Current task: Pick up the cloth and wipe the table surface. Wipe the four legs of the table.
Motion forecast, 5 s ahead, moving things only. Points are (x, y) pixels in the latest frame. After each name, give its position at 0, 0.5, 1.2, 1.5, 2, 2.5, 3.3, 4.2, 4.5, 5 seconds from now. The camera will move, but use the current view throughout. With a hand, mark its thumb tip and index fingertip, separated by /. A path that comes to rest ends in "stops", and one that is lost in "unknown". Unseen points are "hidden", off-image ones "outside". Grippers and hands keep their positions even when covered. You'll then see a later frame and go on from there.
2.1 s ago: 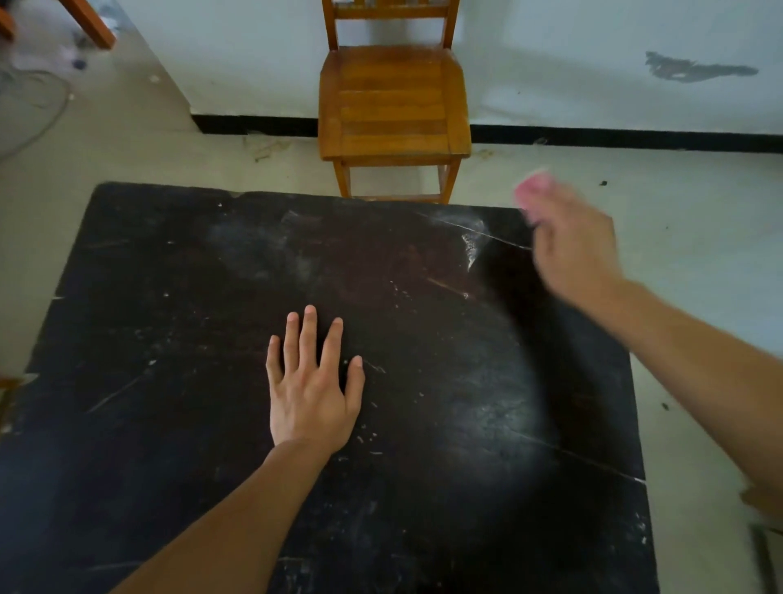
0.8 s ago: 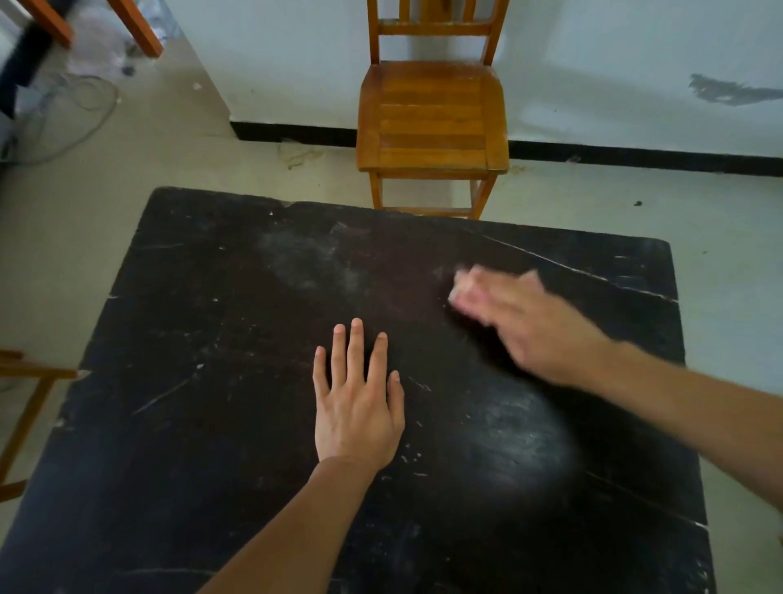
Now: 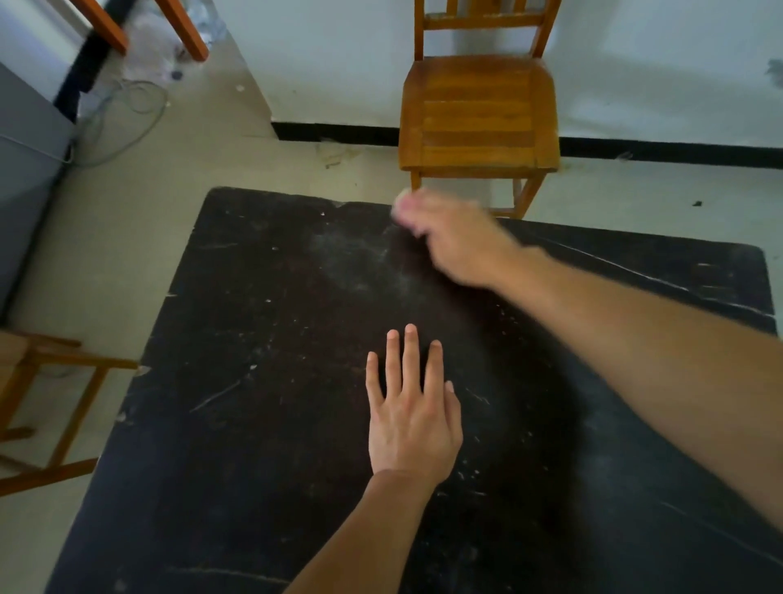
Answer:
pink cloth: (406, 208) (569, 206) outside outside outside outside outside outside outside outside
left hand: (443, 383)/(427, 346) (443, 386)/(428, 351) (340, 530)/(361, 475) outside outside outside outside outside outside outside
right hand: (429, 230)/(390, 216) (572, 240)/(561, 217) outside outside outside outside outside outside outside outside

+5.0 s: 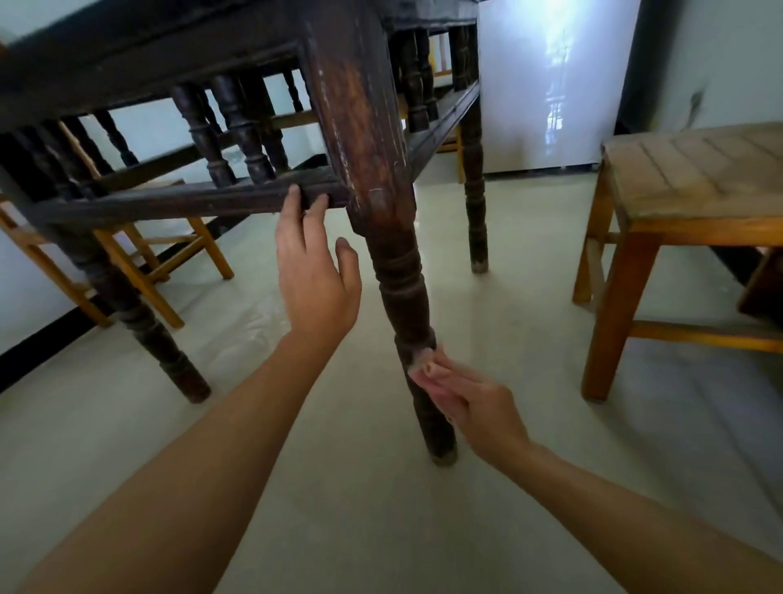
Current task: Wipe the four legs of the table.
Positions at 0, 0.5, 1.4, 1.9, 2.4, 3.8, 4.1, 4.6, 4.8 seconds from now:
pink cloth: (434, 377) (438, 412) (431, 439) (447, 380) (458, 379) (463, 424) (435, 473) (410, 350) (371, 319)
left hand: (337, 235)/(319, 197) (403, 303)/(395, 260) (409, 347)/(416, 302) (416, 355)/(425, 309) (410, 368)/(427, 321) (432, 388)/(429, 332) (415, 382)/(429, 330) (407, 348)/(416, 322) (360, 318)/(368, 301)
right hand: (435, 382)/(421, 358) (445, 409)/(429, 391) (433, 435)/(426, 421) (445, 389)/(439, 369) (465, 361)/(462, 366) (458, 428)/(450, 418) (446, 473)/(423, 481) (421, 341)/(415, 332) (416, 300)/(409, 295)

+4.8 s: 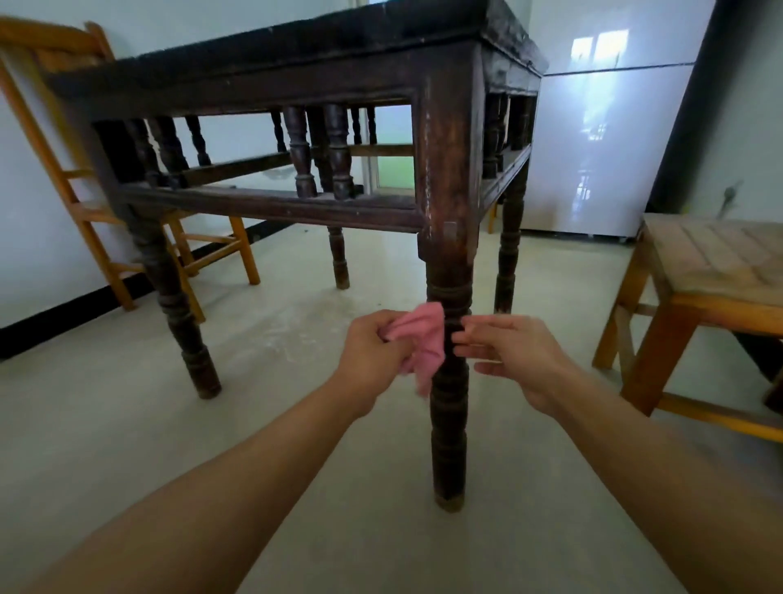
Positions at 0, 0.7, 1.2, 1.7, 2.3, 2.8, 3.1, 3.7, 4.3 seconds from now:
pink cloth: (420, 340) (460, 352) (455, 401) (416, 364) (434, 416) (419, 402) (403, 409) (483, 498) (413, 466)
left hand: (410, 337)/(419, 323) (456, 369)/(460, 360) (445, 397)/(459, 395) (411, 377)/(419, 366) (436, 421)/(440, 410) (417, 407)/(425, 403) (392, 415)/(408, 403) (472, 495)/(490, 489) (406, 477)/(415, 464)
right hand: (466, 330)/(459, 324) (475, 275)/(464, 251) (471, 296)/(465, 247) (460, 306)/(466, 249) (461, 317)/(468, 251) (457, 316)/(468, 252) (451, 358)/(432, 336) (440, 373)/(436, 368) (441, 391)/(435, 385)

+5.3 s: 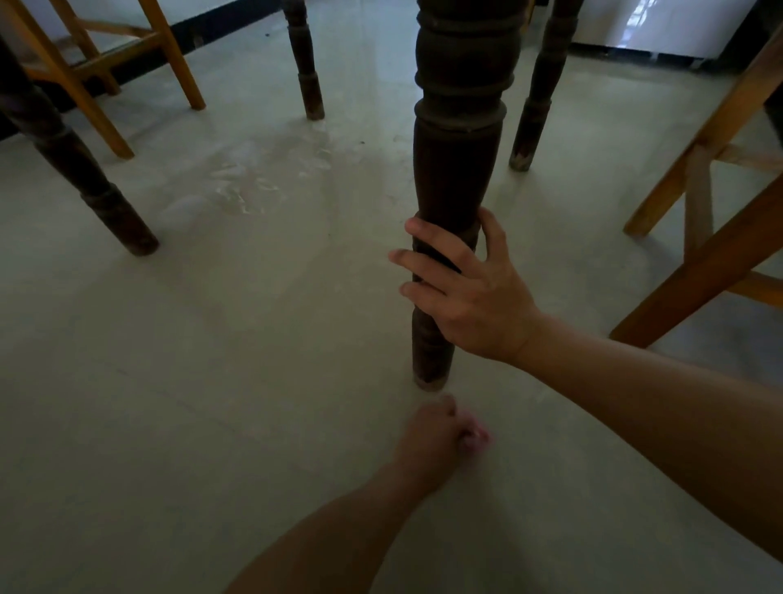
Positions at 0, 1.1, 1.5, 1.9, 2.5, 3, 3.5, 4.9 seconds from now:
pink cloth: (475, 435) outside hidden hidden hidden hidden outside outside
right hand: (417, 281)/(416, 281) outside unknown

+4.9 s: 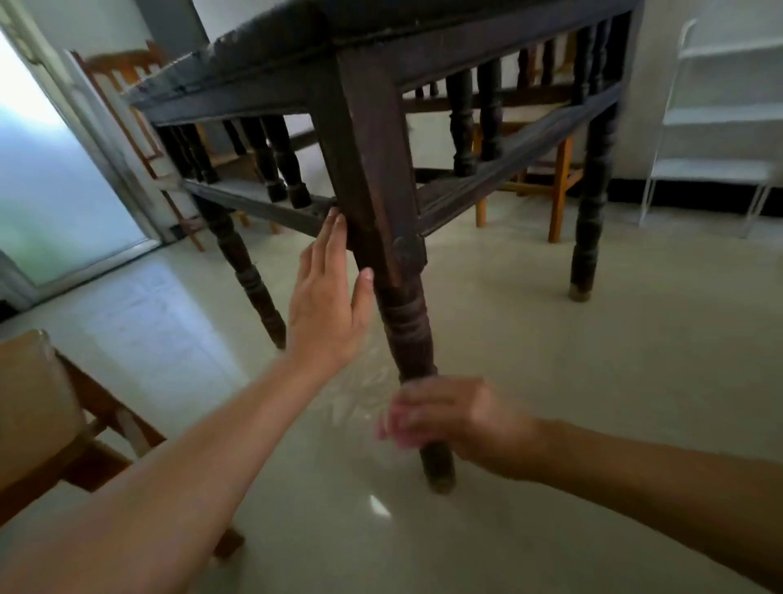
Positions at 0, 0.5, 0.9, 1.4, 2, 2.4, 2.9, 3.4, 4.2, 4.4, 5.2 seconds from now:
pink cloth: (404, 424) (436, 440) (402, 464) (451, 413) (457, 366) (469, 388) (452, 400) (448, 417) (461, 418) (426, 457) (440, 512)
left hand: (367, 266)/(339, 217) (371, 297)/(357, 240) (374, 328)/(371, 273) (383, 349)/(386, 303) (410, 377)/(407, 339) (410, 387)/(409, 340) (408, 411)/(419, 384) (405, 415)/(420, 383) (405, 421)/(420, 382) (404, 425)/(420, 382) (405, 430)/(417, 381)
right hand: (413, 418)/(392, 407) (436, 443)/(414, 432) (405, 462)/(390, 455) (455, 411)/(433, 413) (455, 374)/(452, 350) (475, 381)/(460, 379) (455, 400)/(443, 376) (440, 421)/(431, 421) (460, 424)/(469, 427) (421, 451)/(430, 458) (438, 508)/(437, 507)

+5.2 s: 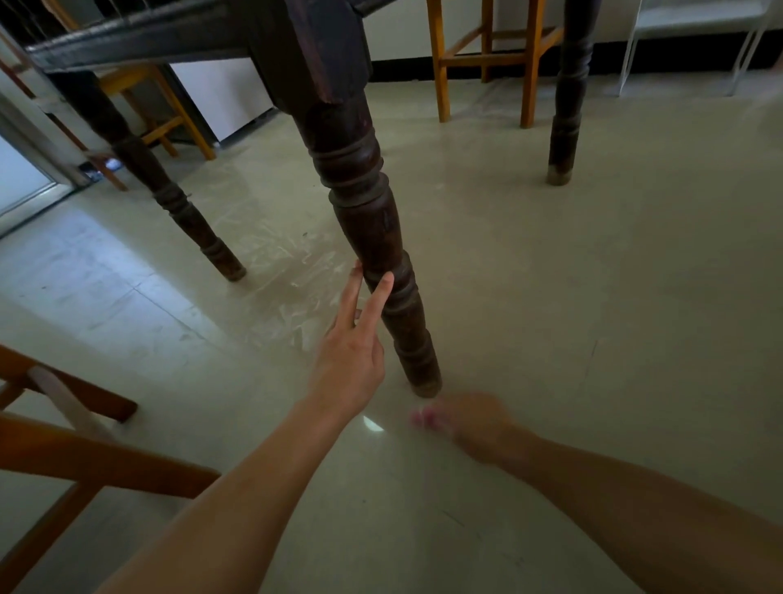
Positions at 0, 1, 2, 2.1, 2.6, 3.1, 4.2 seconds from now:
pink cloth: (429, 418) (450, 374) (334, 302) (319, 273) (316, 234) (314, 202) (307, 238)
left hand: (379, 333)/(385, 269) (381, 338)/(383, 269) (339, 318)/(345, 318) (312, 289)/(308, 292) (310, 257)/(300, 242) (328, 220)/(305, 200) (307, 259)/(296, 252)
right hand: (427, 414)/(426, 414) (439, 378)/(453, 380) (362, 290)/(342, 273) (376, 203)/(350, 175) (323, 140)/outside (354, 142)/outside (353, 188)/(375, 55)

